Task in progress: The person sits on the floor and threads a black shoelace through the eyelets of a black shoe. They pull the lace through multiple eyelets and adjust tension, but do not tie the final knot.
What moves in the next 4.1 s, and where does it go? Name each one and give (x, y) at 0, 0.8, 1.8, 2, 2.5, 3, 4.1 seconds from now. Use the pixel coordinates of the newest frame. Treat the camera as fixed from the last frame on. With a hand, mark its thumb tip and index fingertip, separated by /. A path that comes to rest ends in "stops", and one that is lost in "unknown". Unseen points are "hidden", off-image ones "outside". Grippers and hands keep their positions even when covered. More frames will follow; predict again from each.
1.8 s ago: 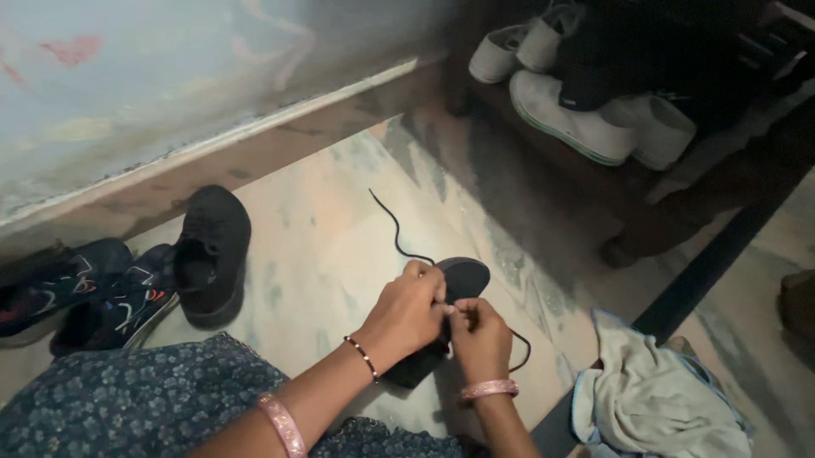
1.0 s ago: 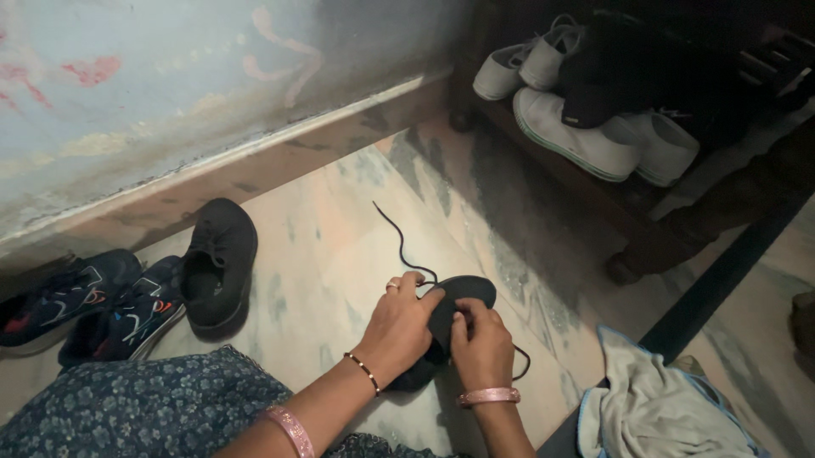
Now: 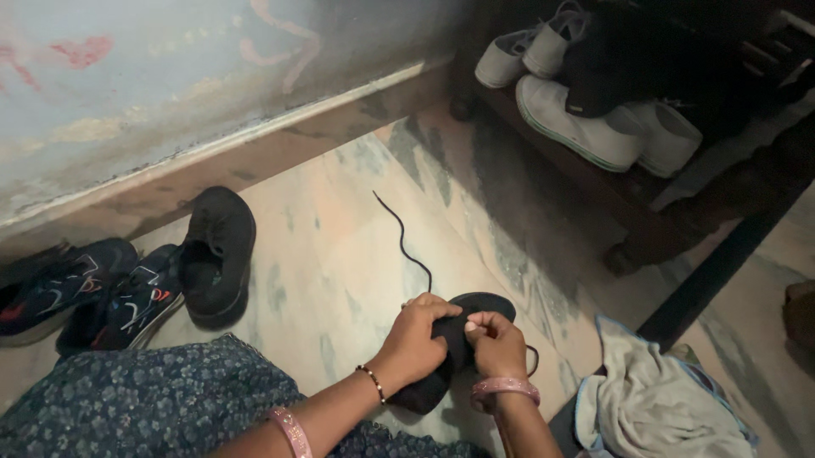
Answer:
black shoe: (455, 346) (450, 354) (454, 355) (457, 356) (461, 363) (470, 361) (453, 352)
black shoelace: (429, 280) (435, 286) (430, 292) (432, 293) (436, 295) (434, 282) (430, 269)
left hand: (435, 338)/(457, 315) (457, 328)/(454, 314) (446, 324)/(450, 320) (449, 332)/(449, 326) (455, 339)/(454, 336) (453, 332)/(450, 330) (436, 315)/(444, 307)
right hand: (468, 323)/(468, 320) (470, 327)/(477, 323) (469, 311)/(472, 306) (477, 324)/(474, 319) (474, 334)/(480, 323) (500, 311)/(495, 292) (496, 324)/(504, 308)

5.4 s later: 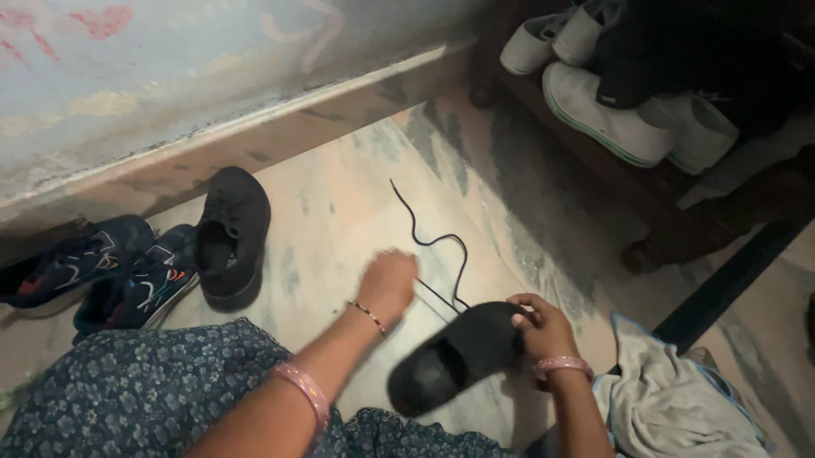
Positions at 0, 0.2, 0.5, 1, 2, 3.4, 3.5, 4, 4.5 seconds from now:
black shoe: (463, 351) (480, 356) (479, 356) (469, 352) (463, 353) (448, 361) stops
black shoelace: (456, 295) (456, 304) (465, 302) (460, 280) (467, 289) (380, 283) (378, 283) (406, 333) (409, 332)
left hand: (406, 276)/(408, 275) (336, 229)/(336, 226) (373, 238)/(377, 228) (452, 309)/(453, 313) (477, 267)/(478, 259) (508, 276)/(500, 302) (509, 281)/(505, 308) (490, 294)/(484, 306) (471, 274)/(466, 277)
right hand: (512, 318)/(509, 301) (526, 320)/(525, 305) (530, 321)/(532, 306) (518, 310)/(517, 294) (522, 296)/(518, 274) (494, 311)/(493, 299) (459, 332)/(462, 316) (462, 327)/(460, 316) (553, 316)/(543, 317)

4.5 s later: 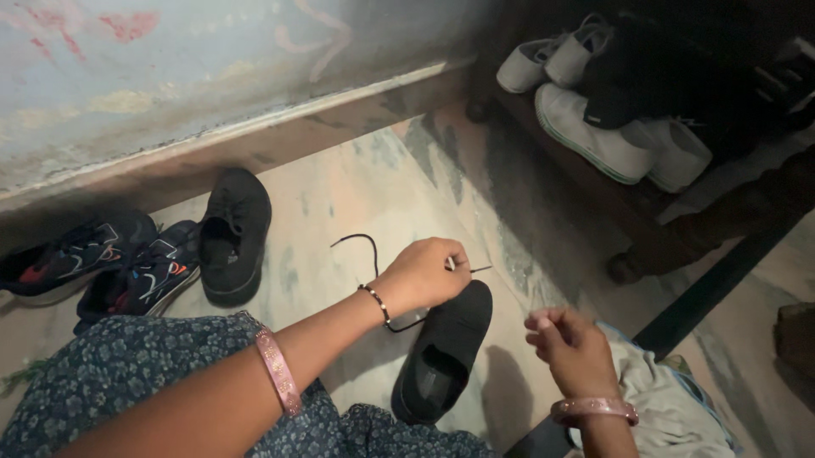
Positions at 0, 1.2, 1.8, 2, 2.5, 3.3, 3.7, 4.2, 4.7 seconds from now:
black shoelace: (402, 328) (396, 283) (396, 285) (397, 285) (400, 284) (398, 282) (409, 283) (407, 285) (386, 296)
left hand: (463, 274)/(459, 278) (443, 317)/(447, 312) (454, 318)/(452, 315) (456, 319)/(454, 315) (455, 319)/(455, 316) (455, 319)/(454, 316) (452, 328)/(455, 323) (459, 332)/(457, 323) (457, 324)/(452, 325)
right hand: (540, 318)/(530, 319) (464, 349)/(481, 328) (463, 348)/(478, 331) (462, 347)/(478, 331) (464, 347)/(478, 331) (466, 349)/(478, 331) (466, 349)/(479, 333) (464, 348)/(474, 330) (464, 345)/(473, 340)

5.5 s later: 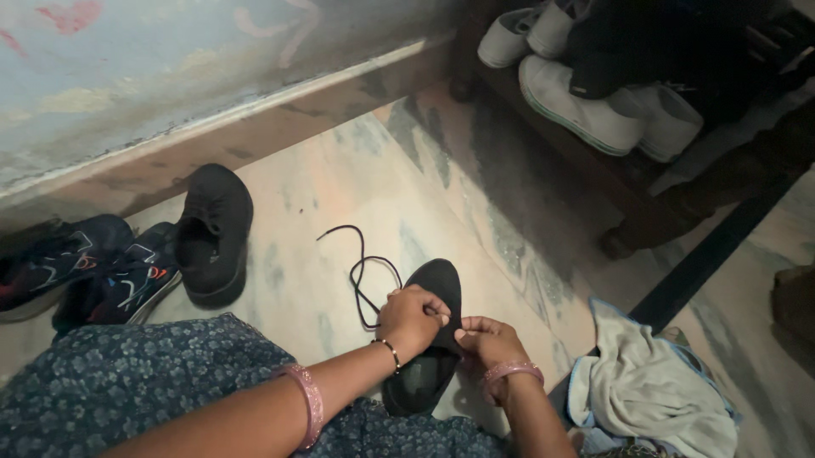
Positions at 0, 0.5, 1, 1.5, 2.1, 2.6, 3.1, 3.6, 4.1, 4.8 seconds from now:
left hand: (445, 319)/(444, 315) (445, 312)/(445, 309) (443, 314)/(443, 310) (435, 313)/(437, 312) (436, 313)/(438, 312) (438, 315)/(438, 312) (427, 311)/(432, 311) (434, 310)/(436, 309) stops
right hand: (457, 332)/(459, 328) (458, 323)/(456, 322) (457, 323)/(457, 320) (456, 319)/(454, 321) (452, 321)/(451, 322) (452, 321)/(450, 322) (452, 322)/(451, 317) (449, 322)/(453, 317) (449, 319)/(452, 314) (459, 315)/(464, 315)

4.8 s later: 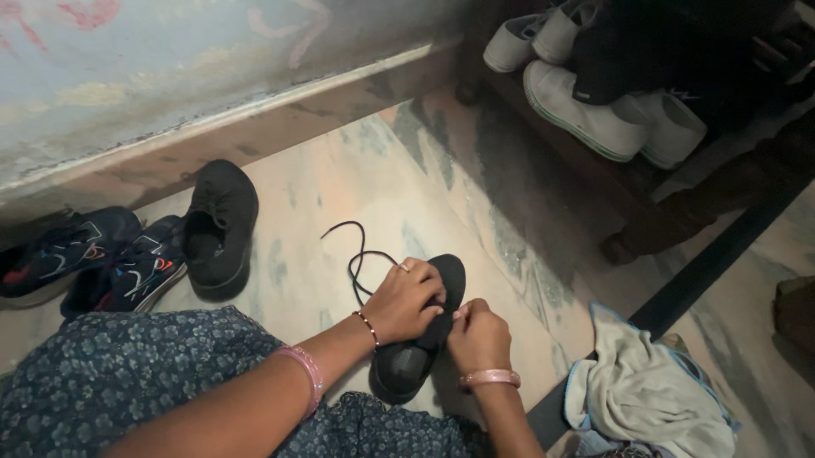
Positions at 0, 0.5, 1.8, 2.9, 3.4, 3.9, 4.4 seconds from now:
black shoe: (425, 336) (428, 330) (430, 329) (422, 313) (427, 309) (431, 314) (434, 308)
black shoelace: (357, 282) (472, 312) (469, 322) (474, 313) (477, 312) stops
left hand: (436, 312)/(437, 300) (437, 310)/(439, 285) (431, 306)/(438, 289) (434, 338)/(422, 316) (447, 317)/(444, 324) (445, 310)/(428, 281) (432, 310)/(427, 282)
right hand: (459, 313)/(464, 314) (593, 316)/(605, 328) (509, 340)/(510, 331) (588, 294)/(598, 292) (550, 311)/(564, 302) (692, 307)/(681, 302) (713, 312)/(710, 311)

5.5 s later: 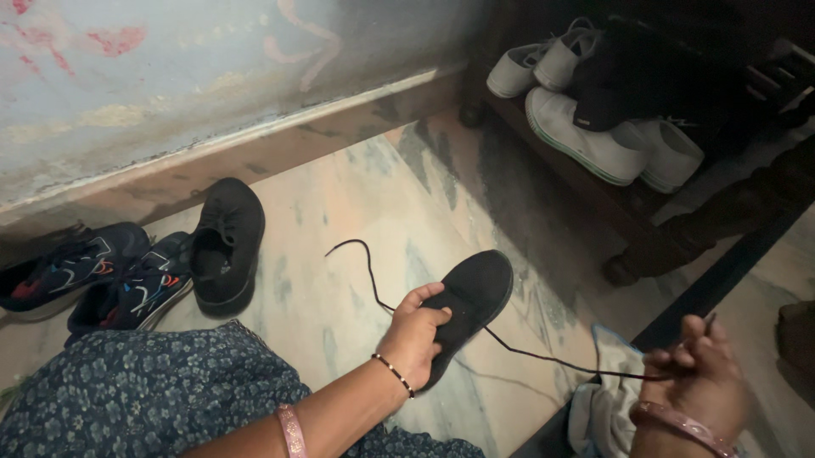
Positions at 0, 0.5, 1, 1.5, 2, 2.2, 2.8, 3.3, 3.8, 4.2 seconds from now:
black shoe: (455, 317) (460, 311) (450, 300) (441, 312) (443, 323) (446, 316) (443, 325) (446, 320) (444, 324) (442, 329)
black shoelace: (494, 336) (490, 341) (482, 328) (465, 321) (474, 358) (477, 351) (466, 351) (461, 345) (407, 292) (407, 293)
left hand: (447, 315)/(443, 288) (445, 312)/(445, 286) (454, 311)/(434, 259) (454, 319)/(434, 283) (430, 316)/(423, 291) (421, 294)/(431, 289) (440, 313)/(440, 292) (447, 315)/(445, 295) (447, 318)/(449, 301) (447, 324)/(447, 307)
right hand: (707, 340)/(721, 328) (562, 303)/(566, 293) (495, 315)/(496, 315) (465, 317)/(468, 317) (482, 314)/(481, 311) (501, 311)/(501, 308) (475, 318)/(476, 317) (466, 321)/(472, 321) (462, 318)/(467, 323) (459, 331)/(463, 333)

